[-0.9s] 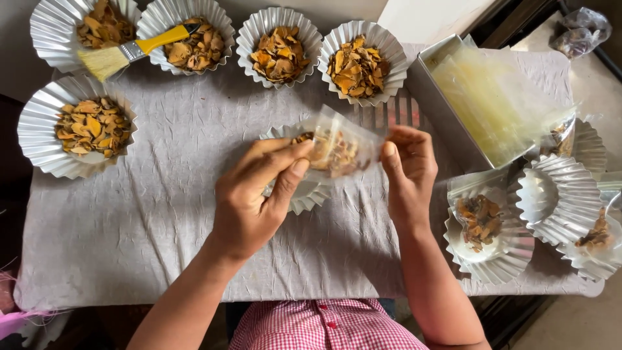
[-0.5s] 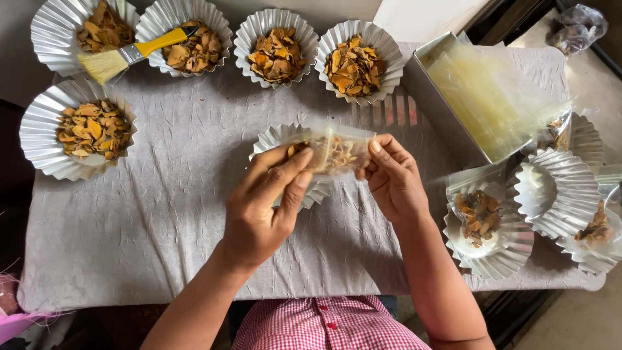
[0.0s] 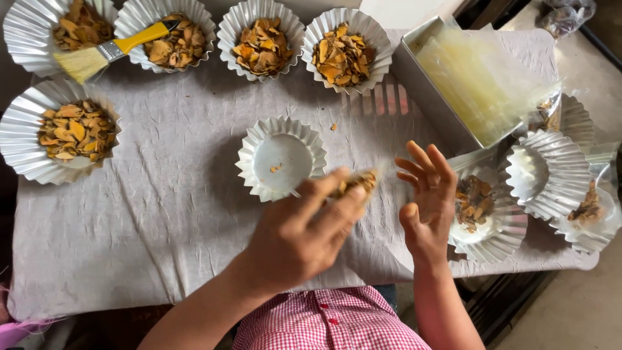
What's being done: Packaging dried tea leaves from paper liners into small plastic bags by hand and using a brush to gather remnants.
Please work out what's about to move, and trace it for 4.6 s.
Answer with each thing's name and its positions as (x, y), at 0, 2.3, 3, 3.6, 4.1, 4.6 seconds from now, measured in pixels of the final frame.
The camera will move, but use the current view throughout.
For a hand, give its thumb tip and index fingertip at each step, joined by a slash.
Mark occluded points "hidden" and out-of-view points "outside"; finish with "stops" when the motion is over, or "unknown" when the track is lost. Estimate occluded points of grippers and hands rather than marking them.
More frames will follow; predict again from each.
small clear zip bag of dried leaves: (356, 184) (539, 164) stops
small fluted metal tin: (282, 159) (355, 162) (399, 146) (356, 144) stops
large fluted metal tin: (59, 131) (59, 131) (58, 134) (268, 134) stops
yellow-handled paintbrush: (116, 48) (116, 48) (116, 48) (116, 48) (119, 44) (98, 9)
left hand: (357, 211)/(359, 187) (326, 201)/(333, 166) (111, 180)/(110, 163) (272, 185)/(279, 168) (129, 84)/(128, 44) (95, 51)/(84, 15)
right hand: (408, 211)/(430, 151) (517, 180)/(552, 165) (378, 190)/(379, 173) (342, 189)/(335, 176) (358, 190)/(362, 167) (326, 173)/(323, 148)

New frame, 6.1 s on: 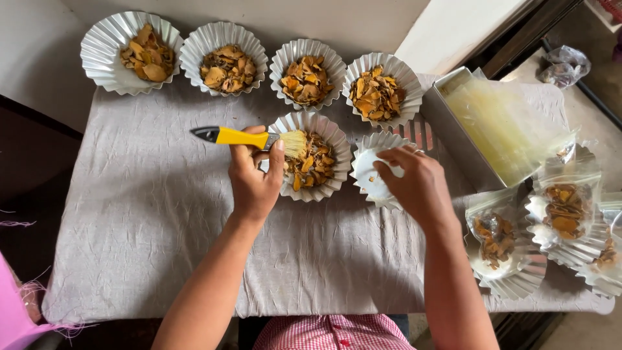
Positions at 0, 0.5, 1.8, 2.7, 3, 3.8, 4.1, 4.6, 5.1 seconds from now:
yellow-handled paintbrush: (251, 139) (249, 145) (242, 153) (241, 148) (266, 160) (249, 153) (248, 152) (255, 153) (253, 154)
left hand: (281, 147)/(262, 132) (280, 146)/(261, 132) (283, 154)/(268, 140) (276, 144)/(260, 132) (292, 158)/(281, 149) (279, 146)/(269, 138) (275, 146)/(262, 137) (287, 156)/(276, 148) (285, 155)/(275, 148)
right hand: (375, 167)/(374, 159) (314, 167)/(320, 162) (314, 158)/(309, 148) (305, 160)/(307, 159) (320, 154)/(321, 148) (364, 173)/(368, 162) (305, 166)/(313, 157) (312, 155)/(311, 145) (363, 158)/(367, 149)

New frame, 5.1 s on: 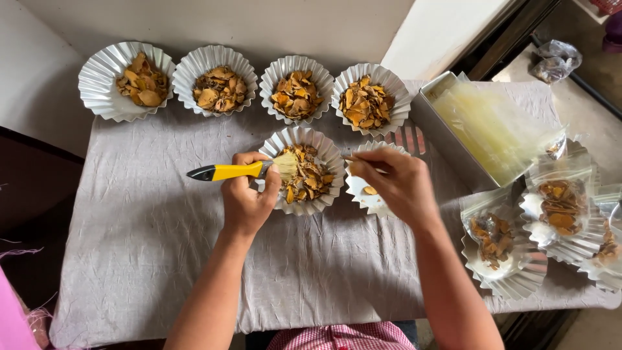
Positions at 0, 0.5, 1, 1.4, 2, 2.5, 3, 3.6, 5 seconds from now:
left hand: (276, 169)/(266, 162) (273, 166)/(263, 159) (271, 166)/(260, 159) (274, 167)/(263, 158) (272, 164)/(262, 156) (262, 159)/(249, 150) (277, 169)/(265, 160) (272, 161)/(259, 154) (272, 165)/(261, 158)
right hand: (351, 167)/(355, 158) (319, 178)/(319, 163) (304, 173)/(301, 169) (309, 160)/(307, 149) (376, 177)/(372, 169) (291, 170)/(292, 164) (317, 168)/(313, 160) (339, 179)/(337, 164) (377, 188)/(375, 173)

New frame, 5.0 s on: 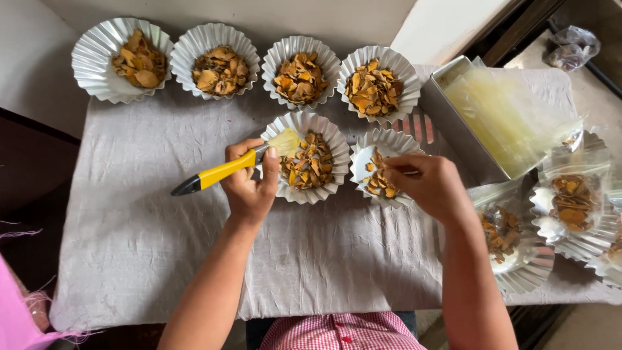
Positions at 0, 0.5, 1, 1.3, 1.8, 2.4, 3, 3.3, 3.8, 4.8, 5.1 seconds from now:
yellow-handled paintbrush: (238, 164) (223, 157) (254, 165) (265, 169) (249, 162) (232, 160) (244, 160) (247, 157) (244, 157) (238, 154) (238, 155)
left hand: (273, 152)/(262, 144) (257, 143)/(240, 131) (283, 156)/(273, 146) (293, 159)/(283, 150) (279, 151)/(267, 140) (272, 150)/(261, 141) (281, 154)/(272, 145) (280, 149)/(270, 142) (279, 148)/(268, 140) (272, 144)/(262, 137) (269, 142)/(259, 135)
right hand: (383, 177)/(381, 161) (286, 160)/(290, 155) (313, 149)/(310, 142) (333, 149)/(330, 142) (320, 180)/(318, 162) (307, 155)/(309, 146) (371, 165)/(376, 151) (355, 174)/(360, 155) (311, 164)/(311, 157) (338, 170)/(336, 155) (301, 175)/(301, 166)

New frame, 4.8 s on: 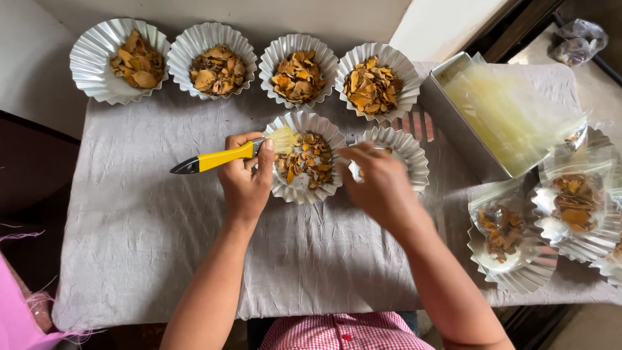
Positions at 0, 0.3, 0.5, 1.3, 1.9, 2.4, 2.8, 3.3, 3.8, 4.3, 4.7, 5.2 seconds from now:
yellow-handled paintbrush: (236, 154) (236, 154) (238, 154) (232, 156) (245, 157) (236, 162) (258, 184) (249, 175) (239, 170) (250, 165) (244, 159) (238, 163)
left hand: (271, 143)/(261, 136) (267, 141)/(257, 134) (269, 142)/(259, 135) (268, 144)/(260, 138) (268, 140)/(262, 132) (262, 144)/(258, 134) (292, 165)/(289, 155) (278, 154)/(272, 147) (269, 150)/(261, 142) (279, 157)/(278, 150) (276, 149)/(275, 145) (264, 144)/(259, 135)
right hand: (337, 169)/(335, 154) (301, 174)/(300, 165) (304, 162)/(300, 156) (375, 161)/(372, 153) (300, 151)/(300, 139) (302, 152)/(300, 148) (325, 151)/(323, 142) (380, 166)/(383, 149) (302, 169)/(303, 160) (314, 148)/(310, 137) (351, 154)/(349, 141) (290, 170)/(285, 155)

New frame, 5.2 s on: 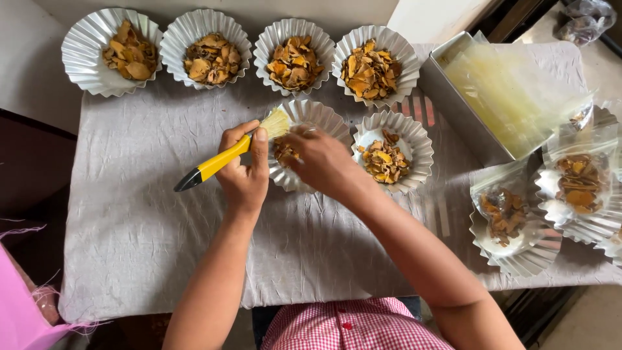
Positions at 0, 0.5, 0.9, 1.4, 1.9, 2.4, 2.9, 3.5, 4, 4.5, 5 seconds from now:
yellow-handled paintbrush: (234, 152) (228, 145) (251, 130) (250, 142) (249, 148) (251, 150) (247, 149) (243, 145) (241, 157) (244, 149) (260, 152)
left hand: (260, 131)/(255, 122) (268, 133)/(270, 127) (289, 125)/(286, 121) (278, 130)/(273, 123) (278, 133)/(273, 126) (283, 140)/(282, 133) (275, 133)/(270, 125) (271, 132)/(268, 122) (282, 146)/(280, 136) (283, 143)/(283, 138) (288, 141)/(285, 133)
right hand: (289, 158)/(283, 143) (310, 134)/(307, 127) (329, 131)/(326, 124) (336, 157)/(333, 138) (309, 159)/(307, 154) (321, 137)/(317, 129) (339, 161)/(332, 147) (288, 168)/(293, 149) (311, 142)/(308, 136) (356, 136)/(354, 127) (348, 148)/(347, 133)

